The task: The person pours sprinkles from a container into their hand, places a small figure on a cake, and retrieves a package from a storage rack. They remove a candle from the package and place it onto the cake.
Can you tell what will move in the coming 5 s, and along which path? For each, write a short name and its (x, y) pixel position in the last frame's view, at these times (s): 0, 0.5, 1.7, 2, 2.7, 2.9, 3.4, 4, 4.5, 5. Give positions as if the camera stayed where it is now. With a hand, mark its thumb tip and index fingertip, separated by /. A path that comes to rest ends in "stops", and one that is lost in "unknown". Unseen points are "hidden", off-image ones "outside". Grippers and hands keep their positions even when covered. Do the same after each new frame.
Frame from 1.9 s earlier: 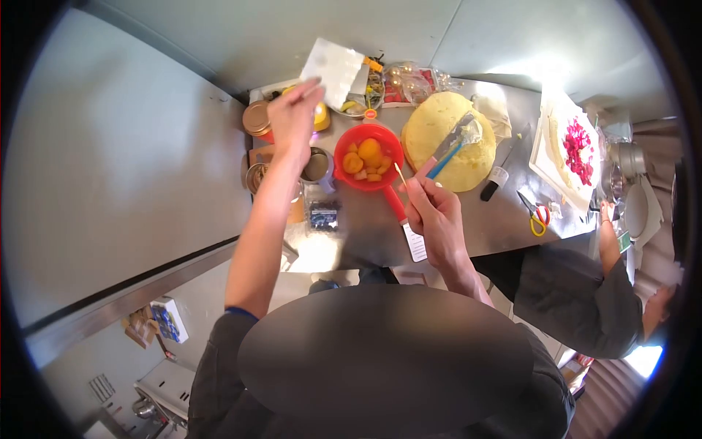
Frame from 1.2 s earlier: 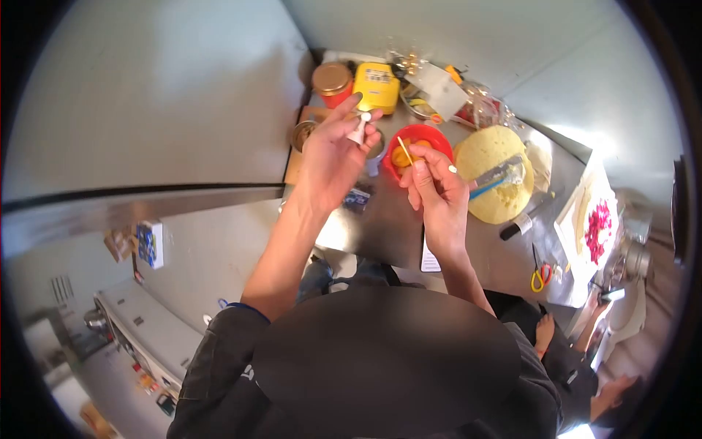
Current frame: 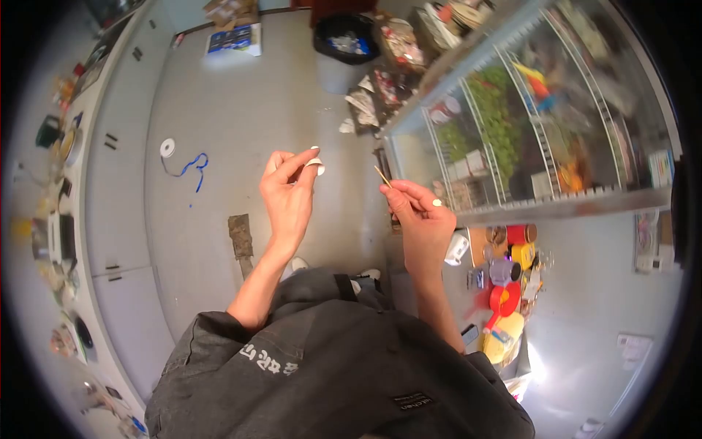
white cone party hat topper: (315, 166) (147, 161) (48, 221) (47, 285) (80, 330) hidden hidden hidden hidden (68, 329)
wooden toothpick: (383, 178) (168, 167) hidden hidden hidden hidden hidden hidden hidden hidden
left hand: (312, 167)/(316, 151) (144, 164)/(144, 153) (48, 225)/(48, 227) (48, 288)/(48, 289) (77, 331)/(79, 331) (71, 307)/(75, 306) (71, 296)/(75, 296) (63, 297)/(65, 296) (64, 310)/(69, 300) (65, 333)/(69, 324)
right hand: (392, 192)/(394, 183) (176, 169)/(177, 165) (55, 213)/(53, 215) (50, 277)/(48, 280) (59, 303)/(56, 305) (61, 295)/(54, 298) (66, 295)/(59, 295) (67, 293)/(69, 294) (63, 307)/(65, 305) (67, 328)/(69, 326)

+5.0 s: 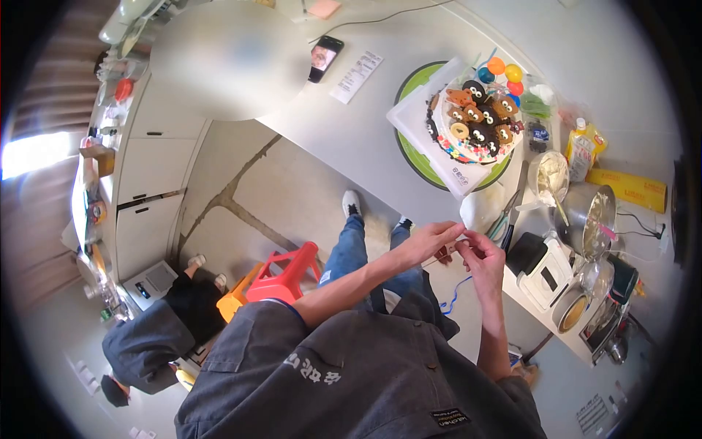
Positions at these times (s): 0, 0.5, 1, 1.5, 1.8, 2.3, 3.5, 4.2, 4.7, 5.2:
white cone party hat topper: (458, 235) (433, 224) (428, 214) (435, 217) (449, 220) (540, 128) (503, 107) (503, 109) (517, 98) (499, 98)
wooden toothpick: hidden (416, 227) (418, 232) (421, 237) (422, 240) hidden (493, 124) (493, 126) (503, 115) hidden
left hand: (463, 229)/(464, 233) (424, 232)/(425, 221) (415, 222)/(421, 223) (424, 227)/(431, 228) (422, 221)/(435, 223) (383, 210)/(394, 213) unknown
right hand: (460, 244)/(462, 233) (439, 225)/(452, 208) (432, 226)/(437, 212) (441, 225)/(443, 214) (455, 226)/(456, 214) (541, 139)/(549, 127) (509, 111)/(514, 103) (511, 112)/(513, 104) (526, 106)/(526, 94) (513, 103)/(507, 89)

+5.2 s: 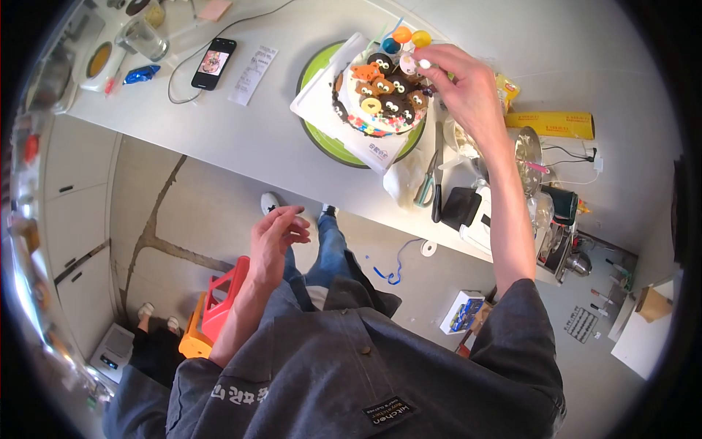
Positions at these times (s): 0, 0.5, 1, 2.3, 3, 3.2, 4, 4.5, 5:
white cone party hat topper: (412, 65) (408, 63) (416, 63) (466, 171) (464, 147) (489, 80) (420, 67) (408, 71) (405, 71)
wooden toothpick: hidden hidden hidden (440, 175) (435, 160) (457, 82) hidden hidden hidden
right hand: (427, 67)/(420, 55) (418, 65)/(416, 57) (426, 68)/(427, 57) (480, 177)/(475, 120) (475, 137)/(476, 112) (493, 80)/(497, 65) (425, 64)/(428, 52) (411, 68)/(416, 56) (410, 67)/(416, 51)

